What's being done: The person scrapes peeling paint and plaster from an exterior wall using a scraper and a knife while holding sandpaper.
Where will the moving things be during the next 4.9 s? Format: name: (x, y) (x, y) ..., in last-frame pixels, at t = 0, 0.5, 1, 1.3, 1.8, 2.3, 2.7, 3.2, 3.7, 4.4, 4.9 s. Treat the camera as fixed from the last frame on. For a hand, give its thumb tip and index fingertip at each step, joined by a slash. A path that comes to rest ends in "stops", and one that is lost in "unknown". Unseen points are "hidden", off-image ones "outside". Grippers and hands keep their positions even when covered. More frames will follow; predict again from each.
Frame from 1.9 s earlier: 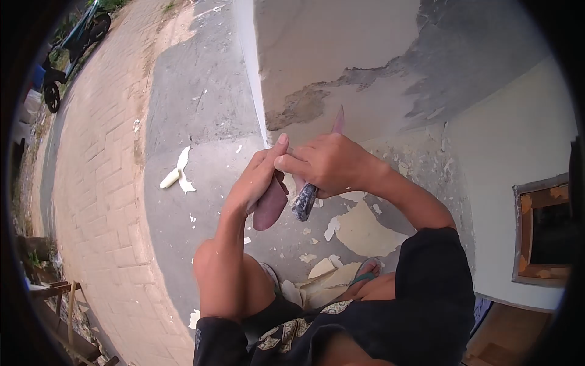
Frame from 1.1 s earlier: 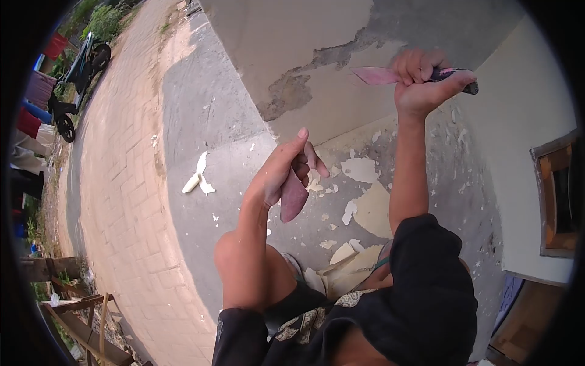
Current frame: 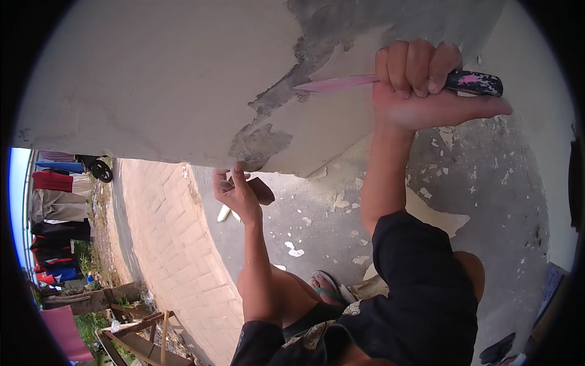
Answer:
scraper with pink blade and black handle: (402, 81) (377, 91) (387, 92) (393, 88) (409, 89) (399, 100) (396, 65) (399, 96) (383, 92) (400, 95) (295, 219)
rolled reddish-brown sandpaper: (254, 188) (247, 182) (247, 182) (249, 181) (249, 185) (248, 185) (246, 186) (246, 186) (247, 185) (246, 186) (244, 197)
right hand: (502, 130)/(444, 89) (474, 122)/(403, 93) (492, 140)/(435, 105) (494, 143)/(432, 99) (499, 145)/(447, 103) (492, 161)/(436, 114) (503, 119)/(414, 74) (504, 169)/(445, 118) (491, 150)/(418, 105) (496, 159)/(429, 112) (256, 228)/(273, 216)

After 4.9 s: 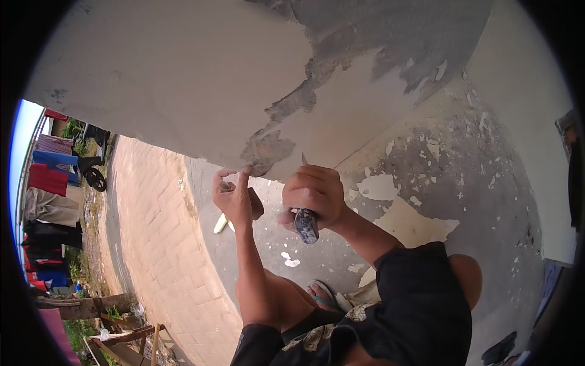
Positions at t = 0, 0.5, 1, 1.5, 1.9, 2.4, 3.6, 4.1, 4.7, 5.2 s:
scraper with pink blade and black handle: (304, 203) (286, 204) (267, 183) (284, 169) (278, 173) (288, 171) (301, 142) (319, 152) (329, 163) (326, 151)
rolled reddish-brown sandpaper: (250, 199) (247, 235) (254, 272) (262, 259) (254, 266) (268, 270) (266, 215) (284, 259) (243, 234) (236, 219)
left hand: (244, 167)/(237, 173) (260, 209)/(250, 206) (248, 223)/(232, 241) (275, 218)/(263, 233) (265, 220)/(255, 235) (283, 213)/(265, 229) (292, 169)/(275, 178) (293, 202)/(282, 219) (214, 208)/(223, 196) (195, 188)/(196, 170)
right hand: (269, 212)/(286, 201) (260, 215)/(268, 203) (220, 184)/(253, 184) (247, 186)/(278, 186) (245, 190)/(267, 188) (256, 185)/(281, 180) (265, 153)/(287, 151) (356, 163)/(390, 144) (325, 157)/(326, 131) (319, 148)/(322, 122)

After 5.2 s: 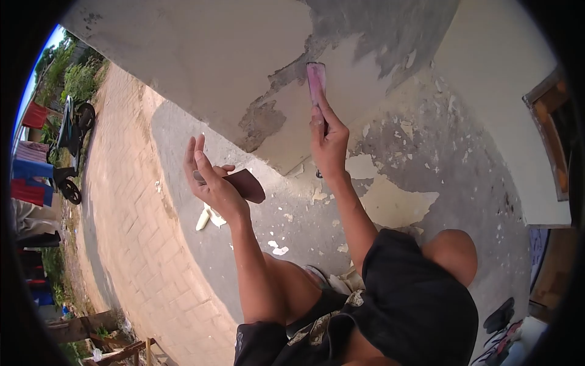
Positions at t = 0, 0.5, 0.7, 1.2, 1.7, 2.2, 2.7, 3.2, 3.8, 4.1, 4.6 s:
scraper with pink blade and black handle: (319, 117) (318, 115) (321, 116) (320, 119) (321, 115) (320, 112) (317, 110) (324, 109) (327, 108) (330, 108) (327, 120)
rolled reddish-brown sandpaper: (238, 184) (249, 171) stops
left hand: (197, 151)/(196, 138) (225, 128)/(210, 126) (224, 129)/(211, 128) (223, 131)/(216, 129) (224, 130)/(215, 129) (225, 129)/(218, 130) (225, 126)/(217, 127) (223, 124)/(214, 125) (225, 128)/(217, 129) stops
right hand: (313, 115)/(315, 92) (311, 109)/(317, 84) (315, 109)/(320, 82) (314, 114)/(319, 90) (313, 113)/(318, 89) (314, 111)/(316, 88) (309, 105)/(313, 81) (316, 99)/(322, 73) (318, 102)/(324, 75) (321, 99)/(326, 72) (320, 107)/(325, 82)

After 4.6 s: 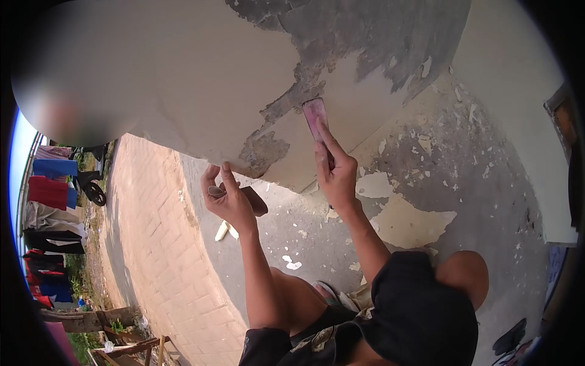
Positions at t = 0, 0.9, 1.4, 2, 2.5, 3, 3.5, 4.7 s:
scraper with pink blade and black handle: (325, 151) (325, 139) (327, 135) (326, 144) (327, 132) (326, 134) (326, 131) (327, 142)

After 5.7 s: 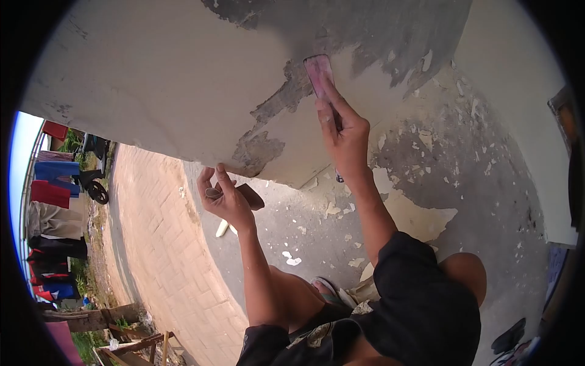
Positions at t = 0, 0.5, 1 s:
scraper with pink blade and black handle: (331, 113) (325, 116) (325, 127)

